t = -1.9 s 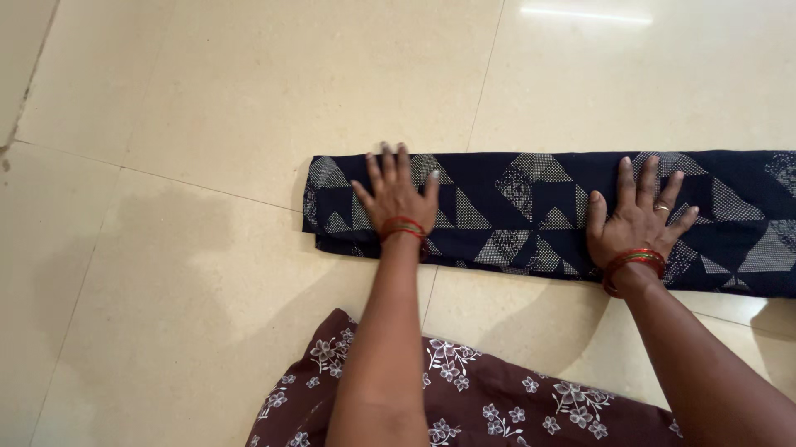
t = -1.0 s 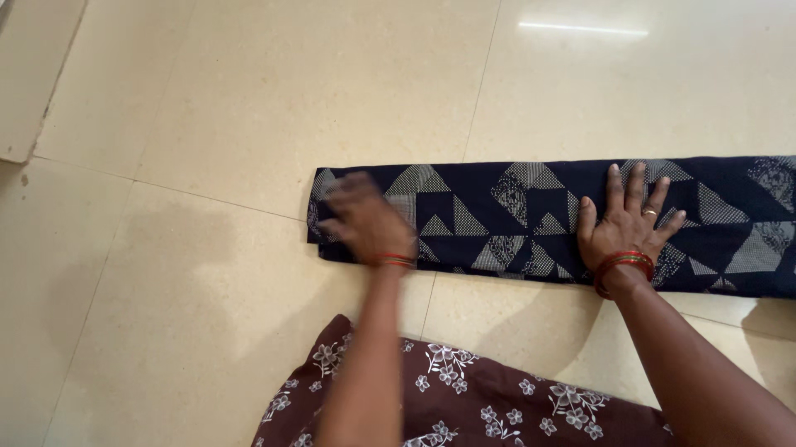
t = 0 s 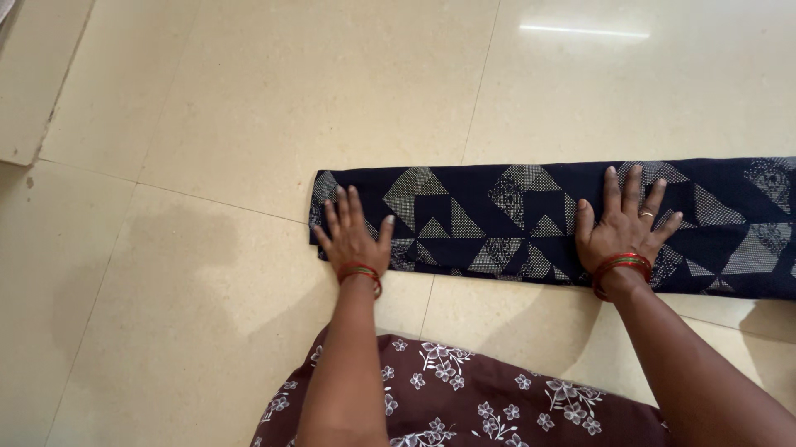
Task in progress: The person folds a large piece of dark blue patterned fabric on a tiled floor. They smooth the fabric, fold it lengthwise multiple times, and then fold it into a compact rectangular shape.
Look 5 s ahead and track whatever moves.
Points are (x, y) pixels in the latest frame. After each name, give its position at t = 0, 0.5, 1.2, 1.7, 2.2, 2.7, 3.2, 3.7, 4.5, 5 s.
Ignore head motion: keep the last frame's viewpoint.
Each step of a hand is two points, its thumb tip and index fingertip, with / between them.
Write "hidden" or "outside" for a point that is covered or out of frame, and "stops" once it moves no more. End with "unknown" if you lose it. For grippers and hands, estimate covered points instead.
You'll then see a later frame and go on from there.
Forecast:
dark blue patterned fabric: (577, 225) (580, 225) (591, 239) (577, 241) (550, 263) (553, 236) (536, 241) (520, 234) (534, 230) (545, 235)
left hand: (391, 215)/(349, 186) (375, 213)/(340, 181) (410, 267)/(429, 224) (383, 250)/(393, 249) (491, 257)/(475, 216) (520, 262)/(477, 210) (483, 247)/(464, 207) (475, 244)/(455, 203) (474, 241)/(460, 200) (483, 246)/(467, 203)
right hand: (584, 202)/(613, 169) (585, 201)/(615, 167) (620, 308)/(623, 227) (782, 264)/(779, 239) (619, 245)/(636, 209) (550, 223)/(579, 179) (568, 223)/(586, 176) (684, 178)/(721, 142) (509, 209)/(525, 163) (562, 193)/(589, 170)

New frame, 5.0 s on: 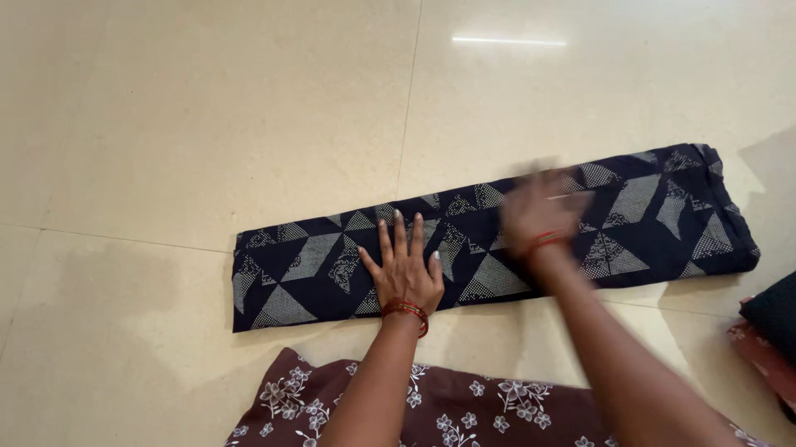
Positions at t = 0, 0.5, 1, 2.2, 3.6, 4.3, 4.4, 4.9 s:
dark blue patterned fabric: (495, 241) (496, 237) (514, 224) (523, 226) (519, 219) stops
left hand: (435, 256)/(417, 213) (438, 248)/(418, 208) (481, 228)/(463, 186) (327, 214)/(277, 198) (342, 246)/(307, 216) (333, 242)/(298, 213) (337, 233)/(298, 209) (459, 214)/(450, 178)
right hand: (509, 198)/(532, 174) (494, 220)/(510, 181) (518, 207)/(534, 168) (519, 209)/(537, 170) (455, 211)/(479, 173) (511, 194)/(529, 154) stops

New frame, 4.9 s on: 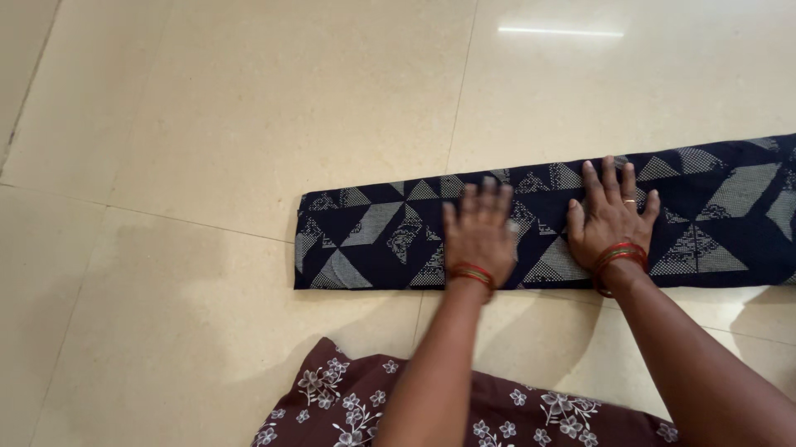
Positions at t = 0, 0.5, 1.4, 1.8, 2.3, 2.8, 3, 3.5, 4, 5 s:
dark blue patterned fabric: (580, 225) (573, 231) (477, 250) (471, 251) (476, 249) (470, 246) (469, 249) (466, 273) (500, 286) (565, 224)
left hand: (514, 224)/(504, 185) (349, 223)/(325, 195) (462, 237)/(453, 201) (462, 238)/(451, 200) (466, 236)/(451, 198) (463, 233)/(448, 195) (467, 234)/(448, 196) (429, 249)/(419, 211) (392, 270)/(372, 239) (473, 282)/(460, 229)
right hand: (575, 202)/(591, 162) (583, 210)/(598, 169) (544, 220)/(567, 171) (623, 183)/(652, 143) (476, 237)/(481, 193) (609, 173)/(631, 132) (609, 182)/(631, 142) (618, 250)/(643, 228) (671, 245)/(684, 213) (576, 251)/(570, 212)

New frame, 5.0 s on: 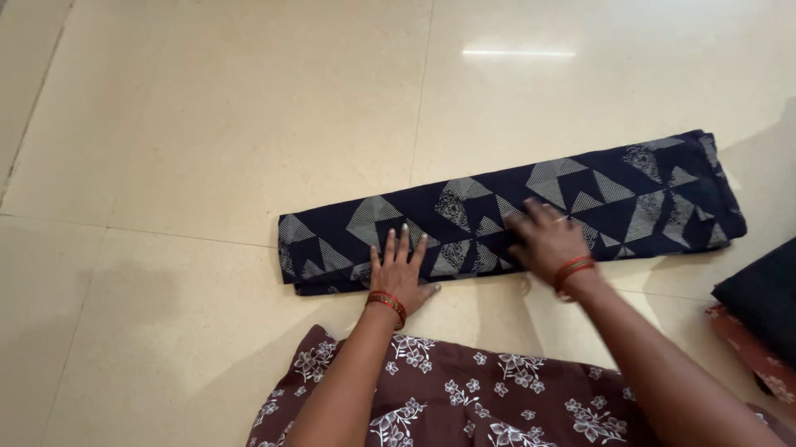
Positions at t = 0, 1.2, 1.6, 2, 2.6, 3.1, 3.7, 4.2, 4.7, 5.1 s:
dark blue patterned fabric: (510, 221) (524, 125) (524, 124) (531, 128) (536, 139) (529, 145) (532, 145) (512, 149) (512, 143) (509, 136)
left hand: (434, 277)/(421, 229) (440, 262)/(439, 228) (505, 306)/(486, 242) (500, 284)/(495, 259) (471, 205)/(471, 217) (479, 230)/(468, 229) (490, 248)/(464, 240) (517, 224)/(515, 189) (512, 225)/(499, 178) (508, 214)/(492, 169)
right hand: (520, 244)/(514, 211) (506, 214)/(498, 187) (545, 250)/(530, 221) (530, 266)/(513, 227) (544, 228)/(544, 244) (534, 235)/(542, 254) (538, 232)/(540, 245) (526, 236)/(542, 253) (503, 213)/(498, 181) (517, 189)/(520, 155)

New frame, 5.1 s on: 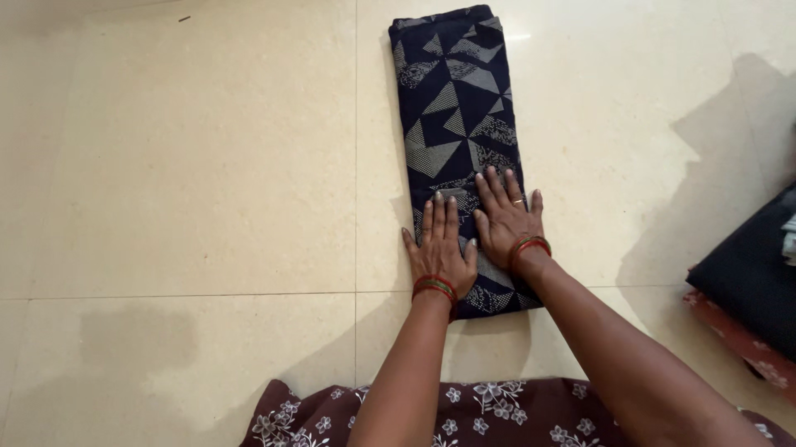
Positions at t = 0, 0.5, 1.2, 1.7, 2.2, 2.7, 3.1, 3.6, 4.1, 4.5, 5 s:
dark blue patterned fabric: (463, 161) (462, 166) (458, 167) (493, 209) (500, 232) (493, 228) (492, 228) (488, 225) stops
left hand: (472, 247)/(450, 200) (465, 242)/(452, 199) (474, 250)/(453, 199) (410, 276)/(396, 225) (425, 353)/(386, 290) (422, 330)/(379, 273) (365, 320)/(375, 269) (402, 345)/(381, 289) (408, 322)/(376, 261) (411, 323)/(376, 263) (419, 324)/(377, 269)
right hand: (479, 217)/(479, 180) (480, 262)/(475, 220) (468, 209)/(468, 173) (447, 284)/(468, 234) (451, 280)/(484, 241) (447, 258)/(461, 247) (453, 256)/(458, 255) (460, 265)/(479, 252) (390, 267)/(382, 224) (395, 266)/(399, 218) (483, 318)/(457, 264)

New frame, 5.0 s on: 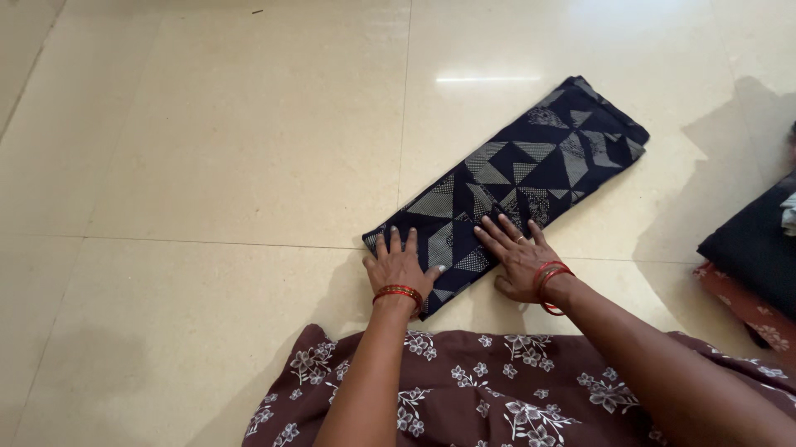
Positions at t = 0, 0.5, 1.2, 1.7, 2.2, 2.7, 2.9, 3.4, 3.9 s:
dark blue patterned fabric: (507, 194) (507, 184) (460, 236) (460, 190) (447, 206) (447, 212) (446, 212) (449, 218) (444, 221)
left hand: (445, 275)/(410, 226) (408, 279)/(421, 245) (419, 226)/(441, 246) (425, 242)/(411, 228) (418, 240)/(400, 251) (414, 235)/(402, 248) (415, 236)/(399, 251) (454, 248)/(421, 204) (464, 261)/(421, 209)
right hand: (500, 278)/(480, 229) (496, 265)/(479, 220) (510, 277)/(477, 267) (489, 229)/(494, 226) (484, 226)/(493, 217) (486, 219)/(493, 213) (487, 220)/(495, 217) (481, 233)/(498, 238) (430, 189)/(427, 147)

